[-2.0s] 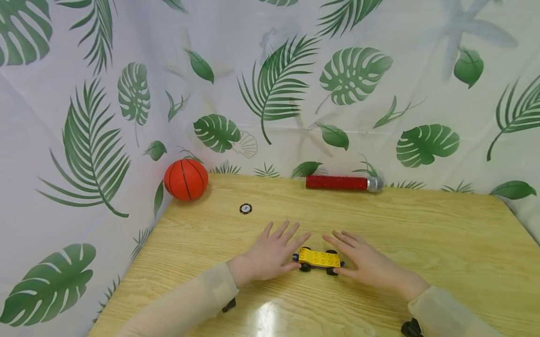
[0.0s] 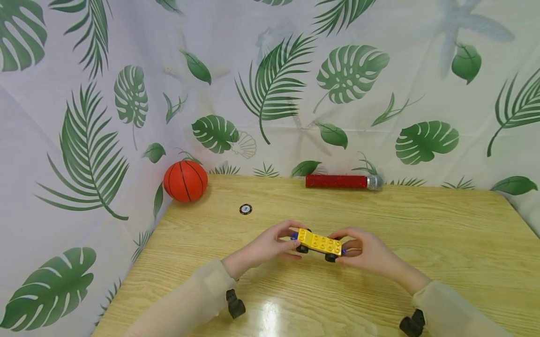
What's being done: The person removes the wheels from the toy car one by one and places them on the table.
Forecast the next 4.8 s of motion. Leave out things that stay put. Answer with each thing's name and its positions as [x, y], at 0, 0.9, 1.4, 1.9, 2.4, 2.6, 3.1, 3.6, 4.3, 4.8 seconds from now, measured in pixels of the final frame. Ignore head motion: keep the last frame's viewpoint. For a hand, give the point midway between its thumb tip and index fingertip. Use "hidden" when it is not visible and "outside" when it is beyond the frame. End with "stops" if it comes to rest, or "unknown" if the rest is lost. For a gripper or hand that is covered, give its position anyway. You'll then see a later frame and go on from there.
yellow and blue toy car: [320, 243] [316, 234] [313, 232] [314, 230] [315, 233] [314, 232] [312, 231] [314, 232] stops
black toy wheel: hidden [332, 238] [331, 240] [331, 239] [327, 245] [326, 243] [324, 244] [324, 246] stops
black toy wheel: [308, 230] [310, 217] [313, 213] [315, 211] [319, 215] [318, 213] [315, 213] [318, 216] stops
left hand: [309, 229] [308, 213] [310, 210] [315, 215] [320, 216] [319, 215] [317, 214] [319, 217] [321, 221] [321, 221]
right hand: [336, 242] [332, 235] [330, 235] [329, 235] [326, 238] [326, 237] [327, 235] [326, 235] stops

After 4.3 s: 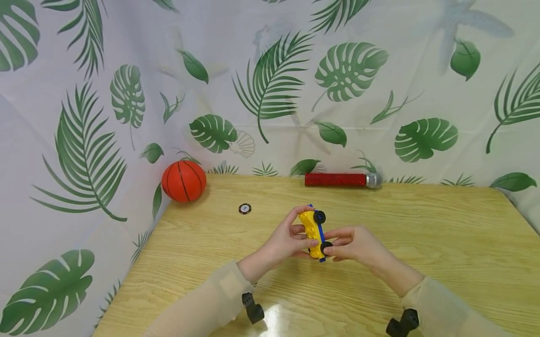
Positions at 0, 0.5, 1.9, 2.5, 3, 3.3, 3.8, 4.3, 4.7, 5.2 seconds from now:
yellow and blue toy car: [315, 234] [314, 235] [314, 237] [314, 237] [312, 234] [312, 233] [305, 230] stops
black toy wheel: [327, 247] [326, 248] [327, 250] [326, 248] [328, 244] [329, 244] [337, 235] [340, 232] stops
black toy wheel: [320, 217] [320, 218] [321, 220] [321, 220] [319, 217] [319, 217] [310, 213] stops
left hand: [320, 220] [320, 220] [322, 222] [323, 222] [323, 220] [321, 218] [314, 216] [312, 216] stops
right hand: [326, 237] [324, 238] [324, 239] [326, 238] [326, 236] [327, 233] [334, 226] stops

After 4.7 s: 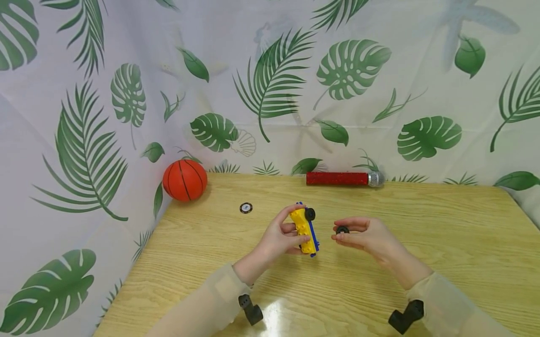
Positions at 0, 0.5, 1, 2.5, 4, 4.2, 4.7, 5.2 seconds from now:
right hand: [337, 224] [338, 223] [344, 220] [346, 226] [351, 222] [353, 215] [351, 208] [345, 206]

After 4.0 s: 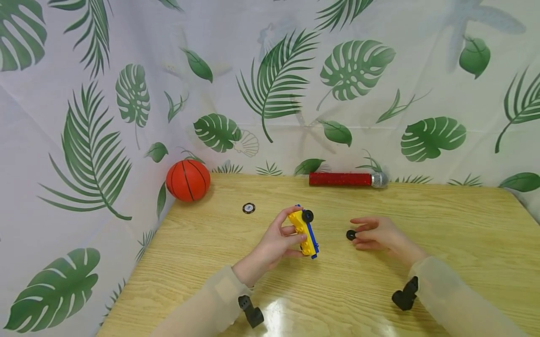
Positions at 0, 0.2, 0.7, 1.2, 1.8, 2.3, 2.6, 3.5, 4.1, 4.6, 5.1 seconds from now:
yellow and blue toy car: [304, 232] [304, 232] [306, 232] [304, 232] [305, 233] [309, 236] [311, 238] [315, 242] [316, 245] stops
black toy wheel: [307, 216] [307, 216] [309, 215] [309, 216] [309, 216] [313, 218] [316, 221] [321, 225] [324, 229] stops
left hand: [309, 217] [309, 217] [311, 216] [311, 216] [310, 216] [313, 216] [314, 219] [320, 223] [322, 226] stops
right hand: [354, 222] [356, 216] [354, 209] [348, 207] [336, 209] [331, 210] [328, 211] [326, 218] [326, 221] stops

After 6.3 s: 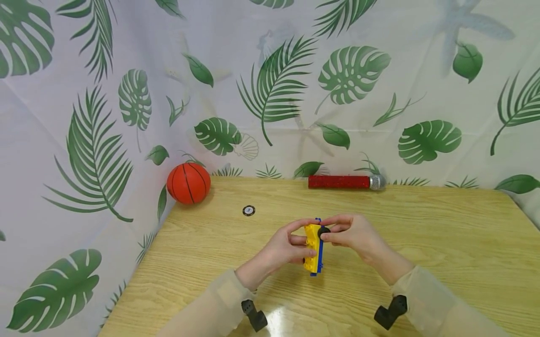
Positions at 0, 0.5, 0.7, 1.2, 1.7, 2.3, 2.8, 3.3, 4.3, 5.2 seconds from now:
black toy wheel: [324, 233] [323, 232] [323, 232] [323, 233] [325, 234] [325, 233] [325, 234] [326, 233] [334, 228] [358, 224]
right hand: [323, 224] [324, 223] [325, 224] [326, 230] [328, 234] [329, 233] [329, 233] [331, 232] [337, 229] [357, 225]

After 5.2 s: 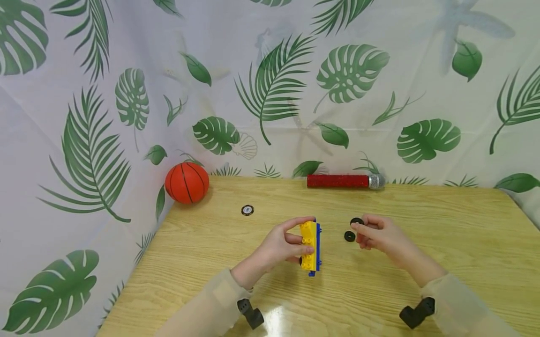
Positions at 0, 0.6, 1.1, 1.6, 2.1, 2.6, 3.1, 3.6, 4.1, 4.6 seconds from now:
black toy wheel: [357, 224] [375, 225] [381, 226] [379, 228] [380, 231] [377, 233] [375, 236] stops
right hand: [356, 224] [373, 223] [379, 220] [378, 222] [376, 225] [373, 228] [374, 232] [375, 232] [374, 233] [377, 227]

